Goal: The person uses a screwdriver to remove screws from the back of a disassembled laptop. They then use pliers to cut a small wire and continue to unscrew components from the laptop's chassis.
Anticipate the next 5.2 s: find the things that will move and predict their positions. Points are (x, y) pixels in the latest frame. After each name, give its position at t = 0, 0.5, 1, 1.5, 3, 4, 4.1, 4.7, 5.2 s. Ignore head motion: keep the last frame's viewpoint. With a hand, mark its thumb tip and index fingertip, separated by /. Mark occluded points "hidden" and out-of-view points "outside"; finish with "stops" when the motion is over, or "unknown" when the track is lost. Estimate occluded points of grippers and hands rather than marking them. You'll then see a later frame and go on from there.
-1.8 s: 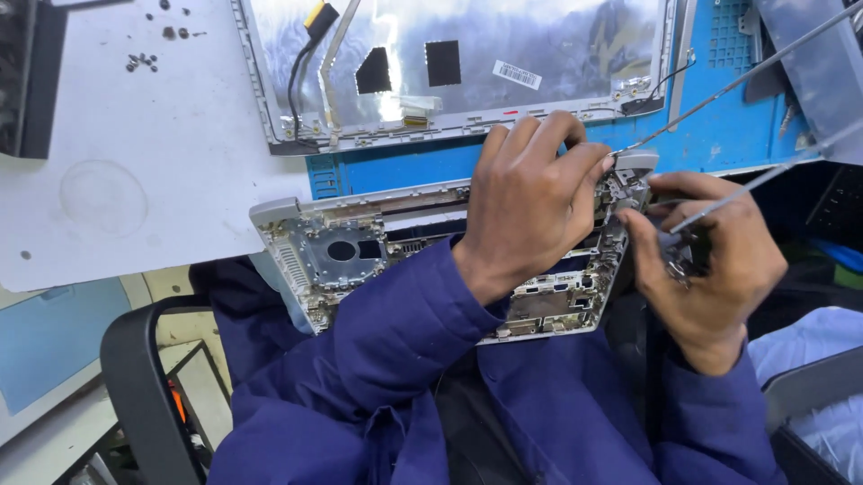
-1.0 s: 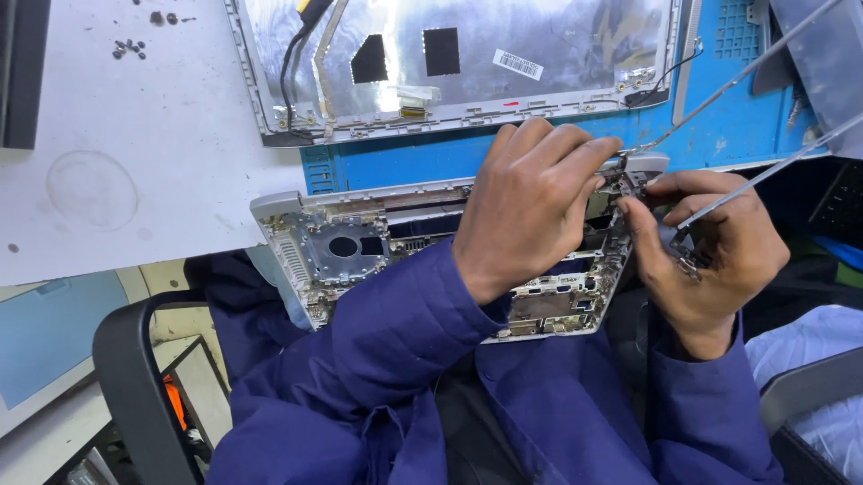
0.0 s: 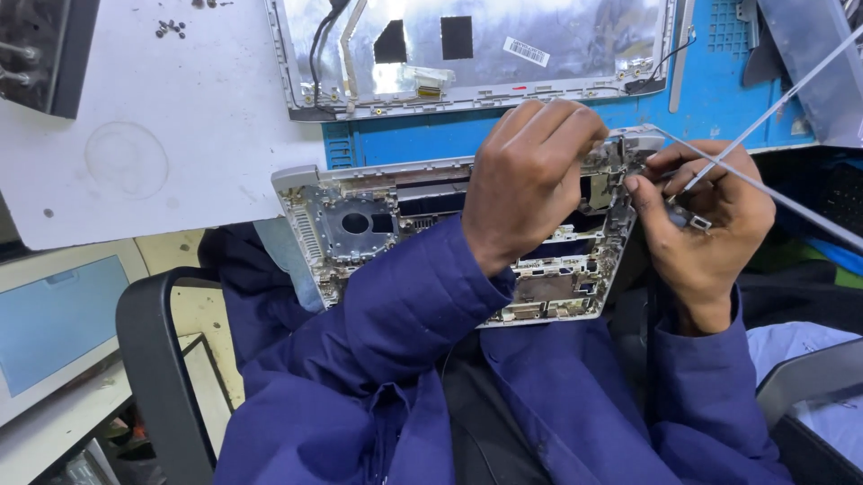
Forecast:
metal hinge with long bracket: (748, 179) (737, 165) (741, 158) (748, 191) (749, 171) (770, 156) (765, 162) (771, 209) (779, 210)
metal hinge with long bracket: (748, 131) (742, 133) (744, 127) (747, 122) (744, 110) (730, 91) (725, 94) (728, 75) (731, 70)
left hand: (569, 138)/(596, 140) (570, 131)/(596, 132) (567, 143)/(607, 130) (578, 133)/(613, 137) (609, 125)/(609, 130) (612, 131)/(611, 131) (614, 132)/(613, 131) (614, 135)/(619, 130) (617, 134)/(622, 133)
right hand: (632, 168)/(673, 192) (639, 162)/(674, 188) (648, 154)/(679, 182) (641, 152)/(681, 170) (637, 156)/(674, 157) (639, 155)/(662, 131) stops

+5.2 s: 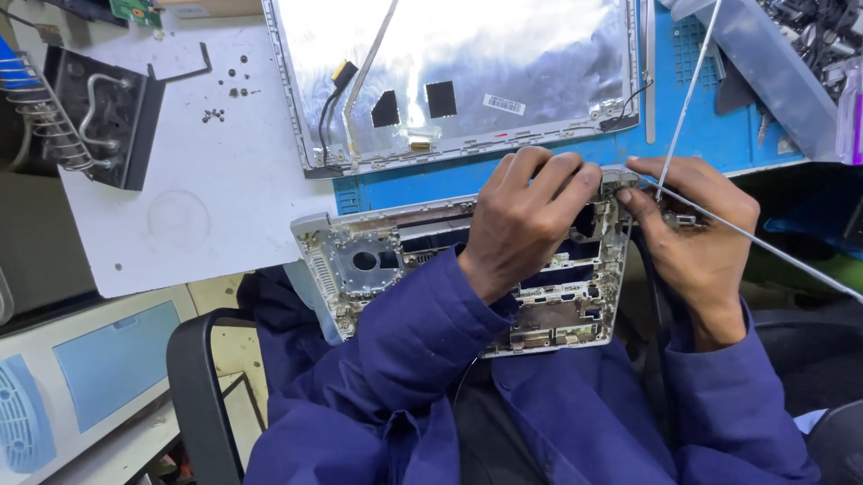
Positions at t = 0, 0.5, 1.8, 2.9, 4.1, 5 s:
silver laptop bottom chassis: (461, 267) (462, 268) (461, 267) (483, 271) (462, 274) (464, 273)
metal hinge with long bracket: (739, 232) (735, 243) (741, 251) (669, 251) (712, 201) (693, 234)
metal hinge with long bracket: (685, 108) (685, 107) (693, 112) (676, 114) (677, 115) (669, 118)
left hand: (584, 172)/(588, 171) (581, 172)/(586, 164) (577, 176)/(590, 167) (556, 173)/(568, 169) (551, 177)/(575, 170) (559, 165)/(563, 178)

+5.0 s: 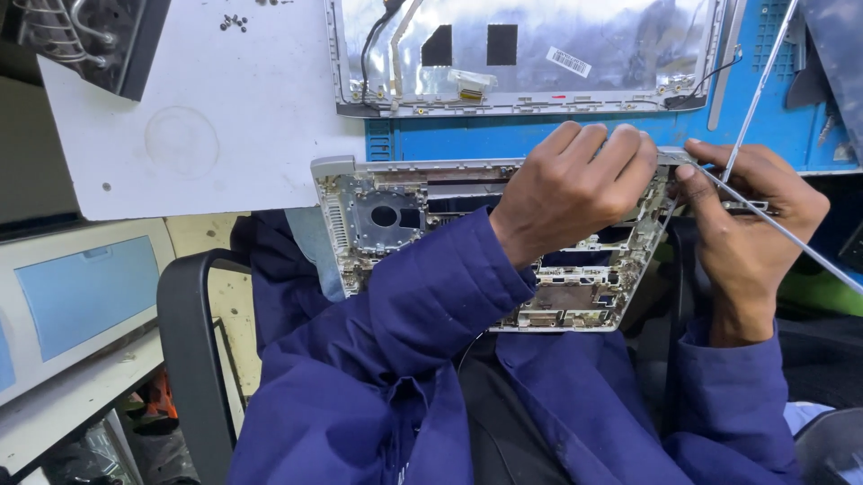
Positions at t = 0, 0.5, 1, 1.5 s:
metal hinge with long bracket: (775, 225) (769, 202) (753, 185) (747, 138)
metal hinge with long bracket: (755, 97) (752, 101) (752, 102) (752, 76)
left hand: (634, 132)/(633, 148) (621, 125)/(623, 149) (612, 125)/(612, 159) (596, 112)/(637, 96)
right hand: (677, 159)/(693, 143) (676, 158)/(690, 144) (675, 158)/(691, 144) (684, 131)/(689, 119)

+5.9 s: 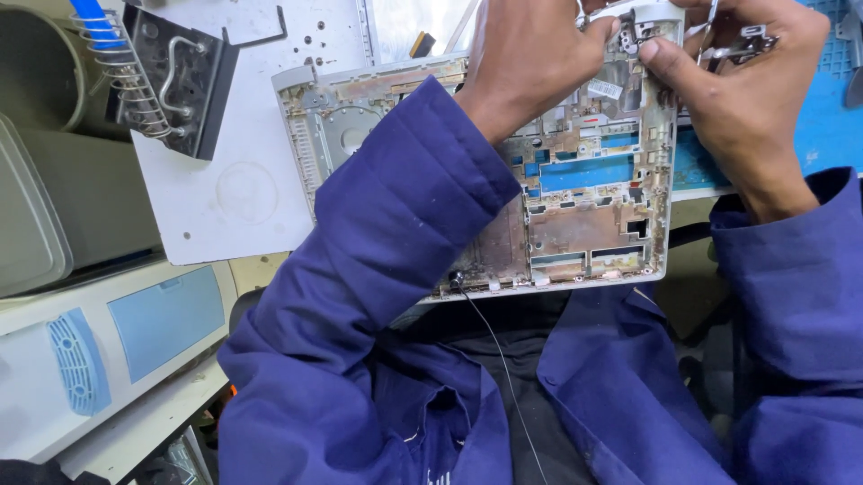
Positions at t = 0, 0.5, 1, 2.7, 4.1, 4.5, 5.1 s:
metal hinge with long bracket: (721, 38) (718, 31) (711, 33) (732, 44) (745, 43) (834, 33) (744, 60)
left hand: (612, 17)/(589, 9) (599, 17)/(596, 16) (585, 12)/(607, 10) unknown
right hand: (639, 33)/(681, 38) (643, 33)/(673, 4) (640, 33)/(671, 4) (643, 35)/(681, 23) (680, 15)/(697, 30) outside/(776, 29) (730, 86)/(797, 2)

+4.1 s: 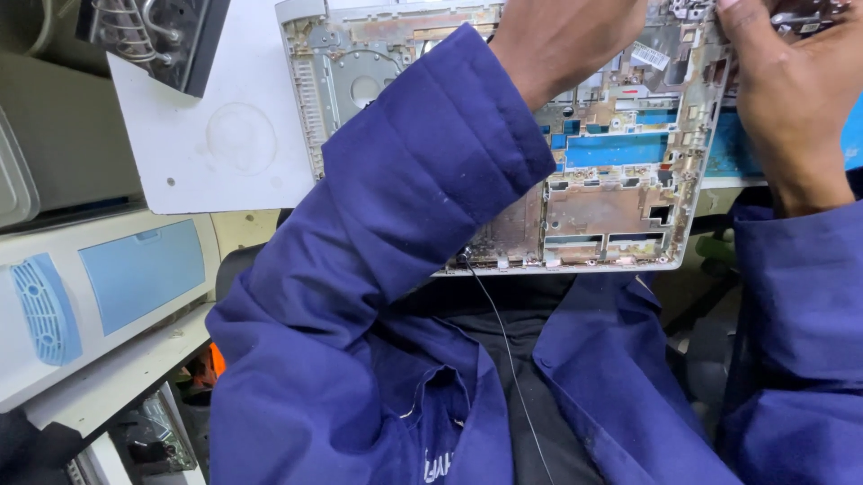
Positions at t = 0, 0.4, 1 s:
metal hinge with long bracket: (802, 20) outside (796, 41)
right hand: outside/(752, 1) outside/(837, 8) (775, 69)/outside

